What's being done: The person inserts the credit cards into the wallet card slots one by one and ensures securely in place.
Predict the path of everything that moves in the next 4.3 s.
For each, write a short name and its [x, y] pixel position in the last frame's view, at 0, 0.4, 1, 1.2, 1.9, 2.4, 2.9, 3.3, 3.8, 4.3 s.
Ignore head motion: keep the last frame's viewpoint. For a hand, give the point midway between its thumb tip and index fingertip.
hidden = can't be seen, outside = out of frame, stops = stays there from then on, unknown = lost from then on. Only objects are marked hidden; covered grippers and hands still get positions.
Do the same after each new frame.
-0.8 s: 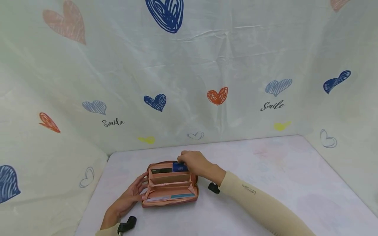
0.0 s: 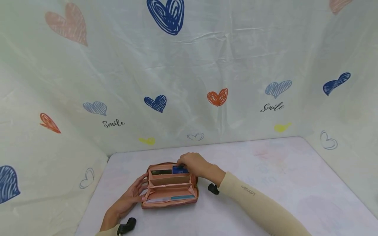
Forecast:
right hand: [178, 169] [177, 170] [177, 173] [177, 173] [179, 173] [196, 172] [229, 171] [244, 170] [257, 169] [262, 170]

